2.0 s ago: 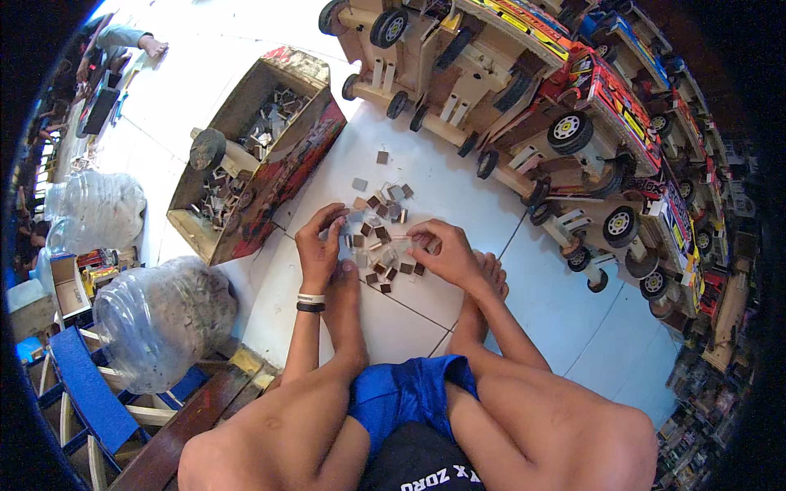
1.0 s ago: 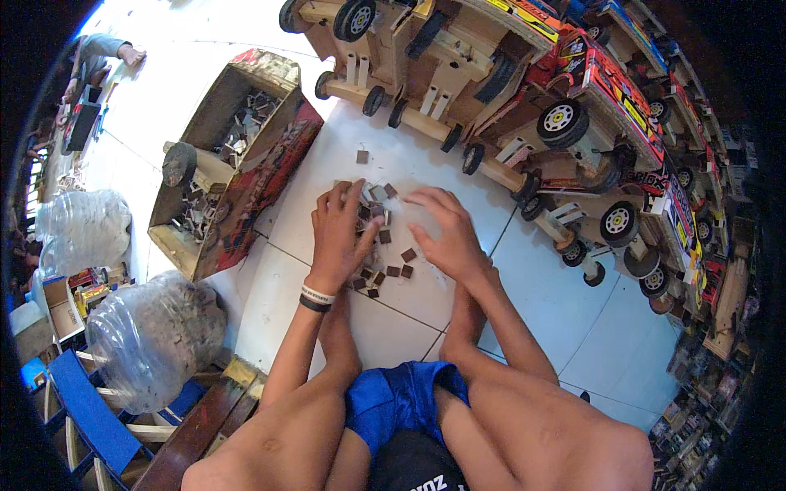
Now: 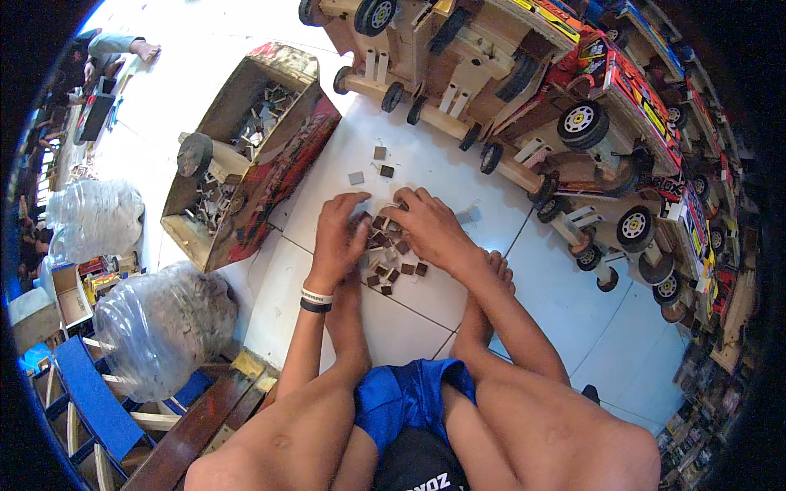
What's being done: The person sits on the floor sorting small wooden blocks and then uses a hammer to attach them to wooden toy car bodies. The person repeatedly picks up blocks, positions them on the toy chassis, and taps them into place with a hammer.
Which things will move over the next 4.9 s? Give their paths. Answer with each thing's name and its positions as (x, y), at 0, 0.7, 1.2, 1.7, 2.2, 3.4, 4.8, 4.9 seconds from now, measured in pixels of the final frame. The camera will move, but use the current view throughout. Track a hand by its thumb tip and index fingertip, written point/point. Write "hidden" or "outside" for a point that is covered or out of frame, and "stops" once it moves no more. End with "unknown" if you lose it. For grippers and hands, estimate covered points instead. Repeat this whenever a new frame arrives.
left hand: (365, 222)/(365, 195) (393, 253)/(397, 234) (367, 239)/(371, 220) (324, 245)/(330, 231) (317, 250)/(318, 235) (367, 280)/(360, 258) (342, 266)/(354, 249) (332, 266)/(347, 249)
right hand: (402, 231)/(389, 211) (420, 270)/(419, 250) (421, 245)/(418, 227) (395, 222)/(380, 198) (363, 207)/(358, 201) (458, 219)/(441, 213) (412, 271)/(409, 262) (410, 270)/(409, 261)

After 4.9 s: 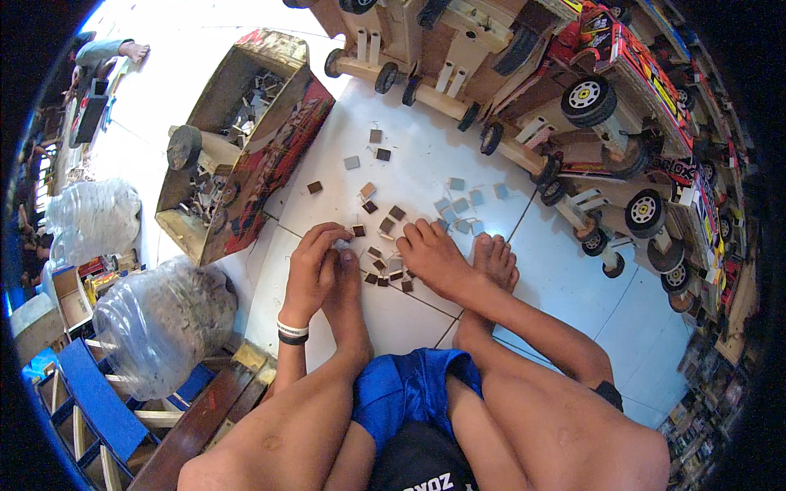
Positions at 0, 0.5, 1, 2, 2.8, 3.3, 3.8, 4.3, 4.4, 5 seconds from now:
small mirror-faced block: hidden hidden (407, 229) (429, 226) hidden hidden hidden hidden hidden hidden
left hand: (330, 255)/(345, 236) (314, 250)/(329, 232) (388, 246)/(388, 236) (424, 262)/(421, 241) (384, 258)/(378, 240) (414, 254)/(423, 226) (412, 269)/(418, 241) (420, 271)/(420, 241) (419, 272)/(419, 250) (253, 100)/(248, 97)
right hand: (410, 256)/(410, 247) (400, 264)/(398, 250) (401, 243)/(390, 243) (432, 233)/(415, 230) (480, 222)/(482, 205) (452, 264)/(445, 247) (458, 238)/(451, 217) (450, 243)/(452, 226) (463, 232)/(465, 213) (472, 215)/(472, 196)

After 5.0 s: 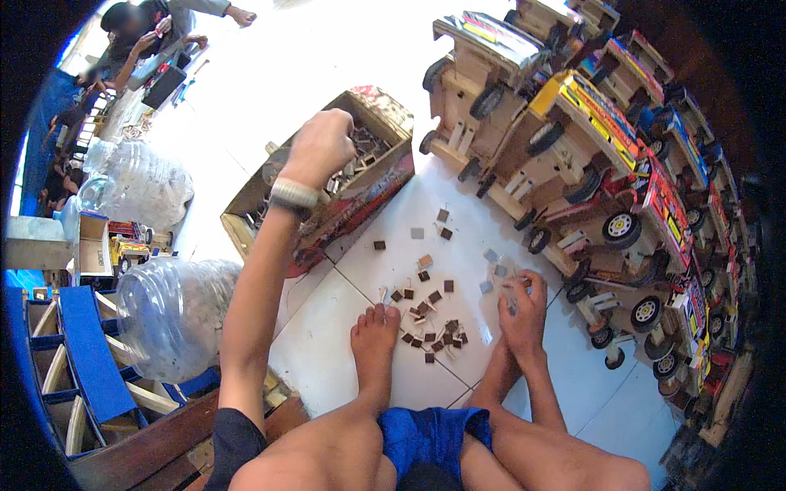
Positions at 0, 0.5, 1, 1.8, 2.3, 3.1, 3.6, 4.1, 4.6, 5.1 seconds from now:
first handful of small wooden blocks: hidden hidden hidden (346, 151) (344, 139) (420, 290) (432, 299) hidden hidden hidden
small mirror-faced block: hidden hidden hidden hidden hidden hidden hidden hidden (450, 286) (500, 270)
left hand: (347, 148)/(342, 143) (360, 171)/(346, 165) (354, 172)/(342, 160) (359, 172)/(348, 167) (342, 155)/(336, 134) (422, 315)/(428, 279) (405, 297)/(415, 274) (421, 313)/(426, 278) (425, 297)/(425, 289) (434, 260)/(436, 254)
right hand: (504, 300)/(508, 284) (496, 309)/(498, 298) (483, 311)/(484, 301) (468, 313)/(466, 307) (475, 317)/(473, 312) (472, 313)/(469, 306) (475, 309)/(473, 299) (431, 316)/(432, 280) (439, 306)/(445, 280) (502, 298)/(510, 279)

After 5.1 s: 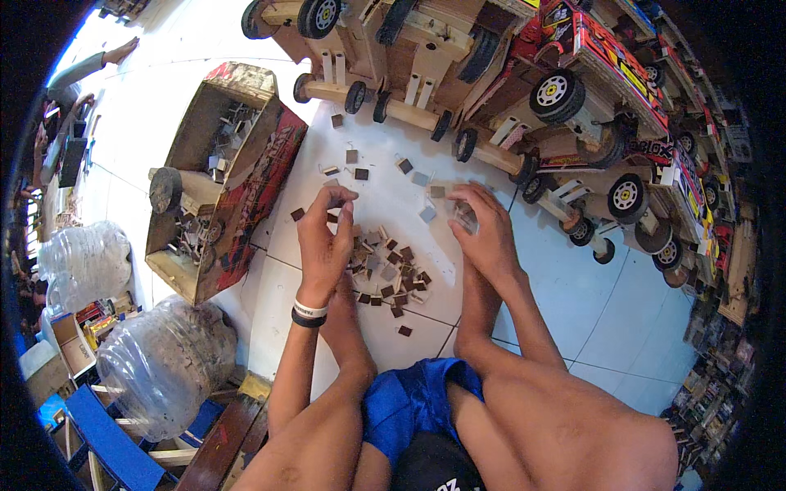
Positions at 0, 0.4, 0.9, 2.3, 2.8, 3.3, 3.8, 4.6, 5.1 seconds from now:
small mirror-faced block: hidden hidden (344, 227) (357, 245) (304, 251) hidden hidden hidden hidden
left hand: (356, 208)/(357, 201) (374, 249)/(369, 229) (343, 238)/(341, 224) (372, 249)/(367, 240) (284, 235)/(309, 239) (375, 223)/(403, 235) (326, 218)/(335, 216) (303, 258)/(303, 250) (251, 237)/(257, 234)
right hand: (451, 221)/(452, 198) (397, 281)/(391, 267) (392, 283)/(391, 268) (409, 271)/(409, 263) (399, 290)/(387, 272) (410, 249)/(413, 226) (448, 280)/(425, 249) (412, 349)/(396, 345) (398, 175)/(388, 146)

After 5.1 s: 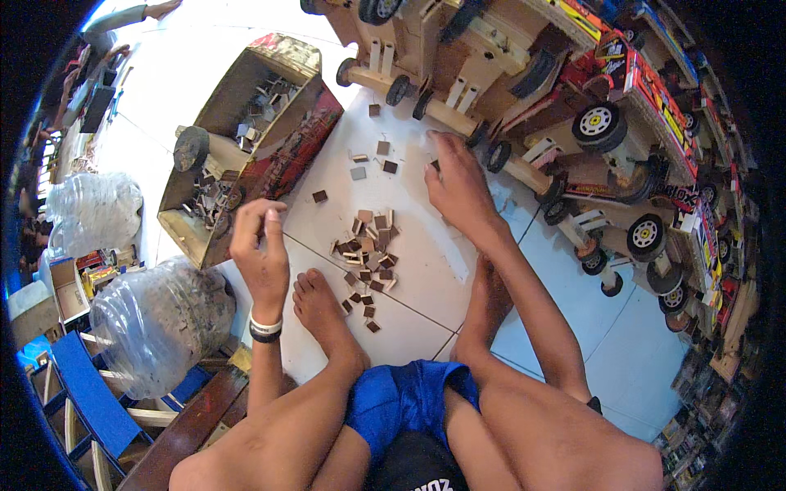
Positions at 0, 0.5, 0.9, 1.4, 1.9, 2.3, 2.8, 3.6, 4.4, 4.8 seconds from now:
left hand: (271, 211)/(277, 208) (258, 88)/(257, 86) (271, 84)/(266, 81) (276, 95)/(277, 91) (276, 114)/(280, 99) (278, 135)/(292, 104) (266, 138)/(280, 120) (268, 141)/(277, 135) (263, 148)/(275, 129) (269, 138)/(270, 134)
right hand: (427, 174)/(422, 144) (407, 152)/(388, 132) (384, 132)/(370, 100) (381, 169)/(363, 167) (406, 180)/(389, 176) (407, 181)/(390, 176) (404, 182)/(388, 178) (399, 184)/(386, 181) stops

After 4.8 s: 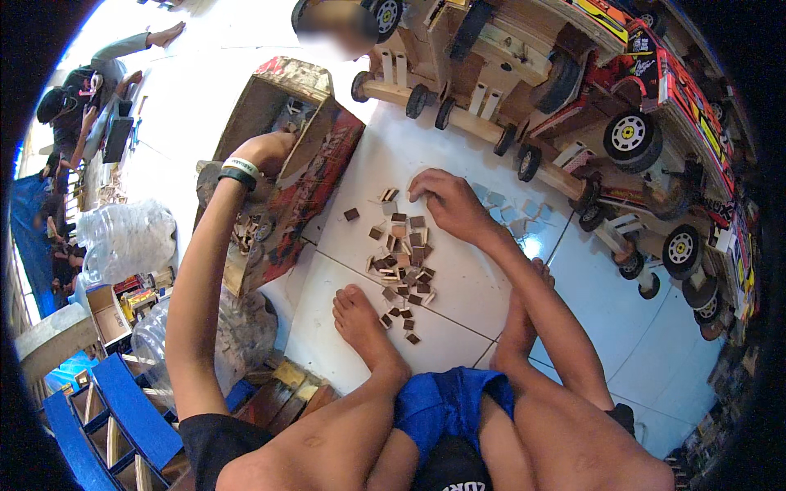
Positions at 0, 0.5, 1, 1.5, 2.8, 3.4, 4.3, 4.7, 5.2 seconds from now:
second handful of small wooden blocks: hidden hidden hidden hidden (279, 134) (228, 129) (429, 283) stops
left hand: (294, 157)/(295, 152) (290, 158)/(293, 152) (288, 155)/(291, 148) (295, 157)/(296, 156) (272, 147)/(280, 120) (219, 156)/(235, 125) (389, 265)/(399, 243) (421, 290)/(420, 263) (372, 273)/(382, 256)
right hand: (432, 200)/(419, 197) (433, 201)/(419, 198) (431, 199)/(420, 198) (431, 199)/(419, 198) (425, 199)/(419, 198) (421, 208)/(409, 204) (460, 270)/(450, 258) (461, 285)/(460, 262) (452, 291)/(447, 274)

